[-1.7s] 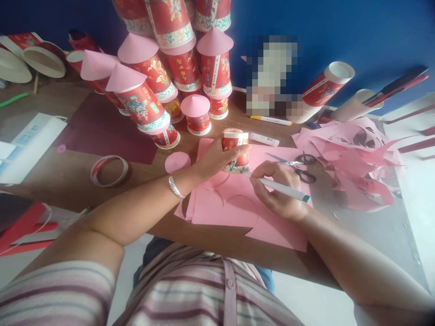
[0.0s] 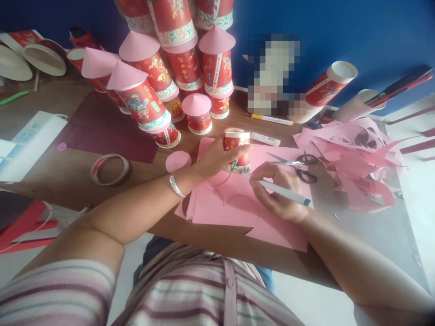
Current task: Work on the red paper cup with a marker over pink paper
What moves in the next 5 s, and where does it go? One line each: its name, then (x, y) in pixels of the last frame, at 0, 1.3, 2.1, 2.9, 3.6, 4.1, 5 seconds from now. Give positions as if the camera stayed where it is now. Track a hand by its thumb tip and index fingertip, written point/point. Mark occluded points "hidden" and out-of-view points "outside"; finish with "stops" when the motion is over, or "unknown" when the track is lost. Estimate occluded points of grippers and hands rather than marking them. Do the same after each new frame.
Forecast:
left hand: (260, 145)/(243, 144) (263, 147)/(246, 143) (263, 148)/(246, 141) (260, 151)/(244, 137) (257, 150)/(244, 138) (259, 148)/(243, 142) (245, 139)/(245, 139)
right hand: (250, 179)/(251, 184) (248, 179)/(248, 185) (248, 178)/(249, 184) (250, 178)/(251, 184) (257, 178)/(259, 184) (258, 174)/(257, 178) (255, 176)/(258, 180)

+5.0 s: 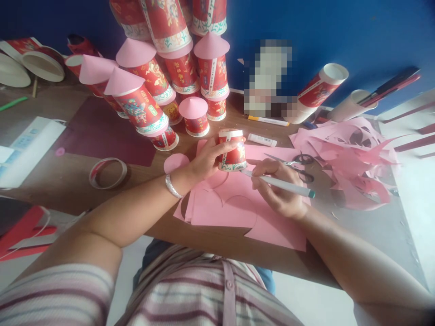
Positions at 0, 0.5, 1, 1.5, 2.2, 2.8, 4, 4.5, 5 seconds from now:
left hand: (241, 140)/(241, 140) (249, 147)/(239, 139) (245, 142)/(236, 144) (251, 146)/(236, 146) (251, 146)/(239, 145) (250, 148)/(237, 146) (251, 147)/(241, 140) (247, 143)/(239, 145) (251, 150)/(239, 146)

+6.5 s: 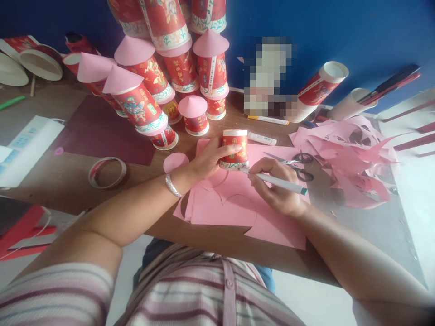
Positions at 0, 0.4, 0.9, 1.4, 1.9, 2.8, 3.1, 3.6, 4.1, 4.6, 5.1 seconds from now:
left hand: (247, 144)/(240, 148) (248, 144)/(238, 148) (248, 144)/(237, 148) (247, 145)/(240, 148) (247, 148)/(240, 146) (239, 141)/(240, 137) (251, 146)/(242, 144) (248, 142)/(239, 146) (248, 140)/(240, 145) (247, 141)/(240, 147) (247, 144)/(239, 149)

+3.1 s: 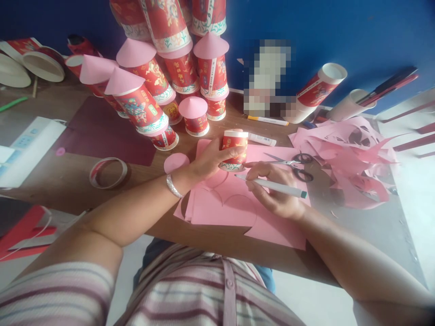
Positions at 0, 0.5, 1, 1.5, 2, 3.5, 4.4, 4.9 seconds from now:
right hand: (246, 180)/(246, 185) (249, 177)/(250, 181) stops

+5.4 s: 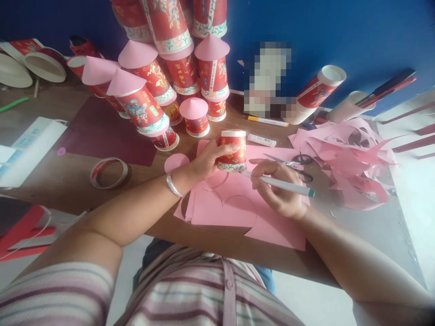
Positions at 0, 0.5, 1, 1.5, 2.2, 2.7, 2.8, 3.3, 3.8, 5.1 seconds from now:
left hand: (246, 144)/(237, 148) (241, 142)/(245, 144) (250, 147)/(240, 149) (249, 151)/(242, 144) (251, 151)/(241, 146) (251, 150)/(240, 147) (250, 150)/(241, 147) (251, 150)/(241, 147) (251, 151)/(241, 147) (243, 143)/(241, 142)

